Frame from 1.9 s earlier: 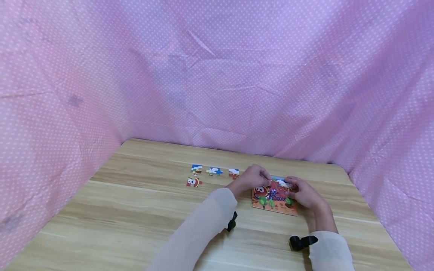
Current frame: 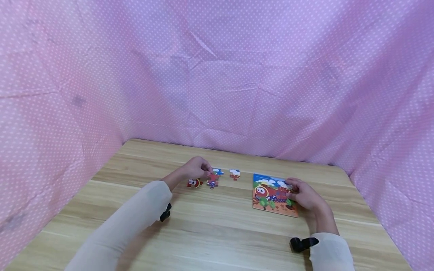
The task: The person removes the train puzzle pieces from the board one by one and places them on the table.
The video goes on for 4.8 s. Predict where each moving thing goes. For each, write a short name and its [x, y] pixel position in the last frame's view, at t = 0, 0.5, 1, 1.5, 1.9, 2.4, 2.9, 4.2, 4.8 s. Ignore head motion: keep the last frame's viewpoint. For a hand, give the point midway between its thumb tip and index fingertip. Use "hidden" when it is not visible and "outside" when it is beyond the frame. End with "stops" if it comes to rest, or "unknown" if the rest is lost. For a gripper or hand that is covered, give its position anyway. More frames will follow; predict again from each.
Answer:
left hand: [208, 176] [208, 180] [209, 179] [234, 180] [256, 186] [275, 193] [280, 200] [279, 198] [279, 190]

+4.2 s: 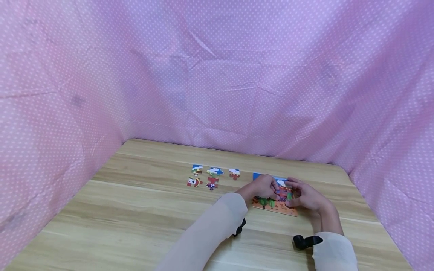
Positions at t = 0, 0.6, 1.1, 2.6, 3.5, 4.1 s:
red and green edge puzzle piece: [285, 193] [284, 190] [270, 181] [234, 183] [234, 187] hidden
left hand: [278, 197] [278, 190] [263, 181] [227, 186] [231, 186] [263, 197]

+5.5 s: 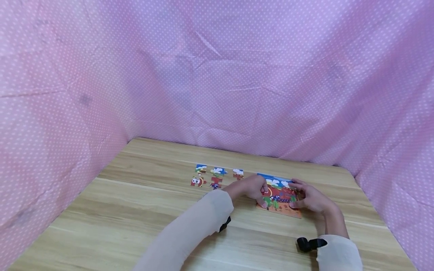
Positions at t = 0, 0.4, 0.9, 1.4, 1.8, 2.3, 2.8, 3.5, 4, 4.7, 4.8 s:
orange corner puzzle piece with green tree: [264, 204] [265, 204] [265, 203] [266, 203] [265, 199] [247, 192] [222, 191] [197, 195] [190, 196] [193, 200] [193, 200]
left hand: [267, 201] [266, 201] [266, 201] [267, 199] [263, 191] [246, 186] [220, 185] [193, 190] [188, 192] [204, 191] [212, 190]

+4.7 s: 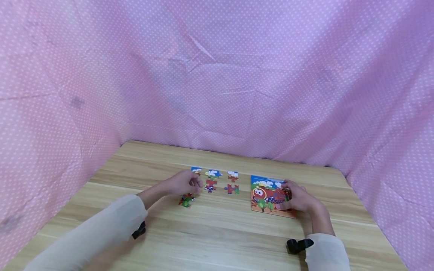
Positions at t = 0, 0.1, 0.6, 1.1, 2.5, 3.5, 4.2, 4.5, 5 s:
orange edge puzzle piece with purple wheels: [273, 208] [273, 208] [273, 208] [273, 208] [274, 207] [254, 194] [222, 198] [211, 202] [210, 205]
left hand: [198, 192] [205, 191] [241, 193] [265, 204] [271, 206] [248, 190] [216, 195] [203, 199] [203, 203]

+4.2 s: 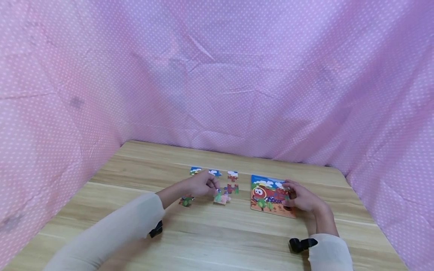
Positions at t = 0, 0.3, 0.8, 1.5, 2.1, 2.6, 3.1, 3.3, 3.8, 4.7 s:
orange edge puzzle piece with purple wheels: [222, 197] [210, 201] stops
left hand: [215, 194] [203, 198] [203, 202] [206, 200] [243, 198] [271, 203] [279, 207] [280, 209] [281, 209] [277, 200]

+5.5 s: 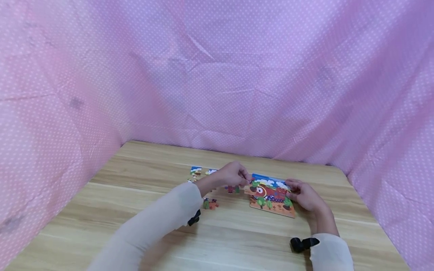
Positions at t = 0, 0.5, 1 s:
orange corner puzzle piece with dark bush: [252, 190] [242, 196] [235, 202]
left hand: [248, 185] [237, 195] [230, 200]

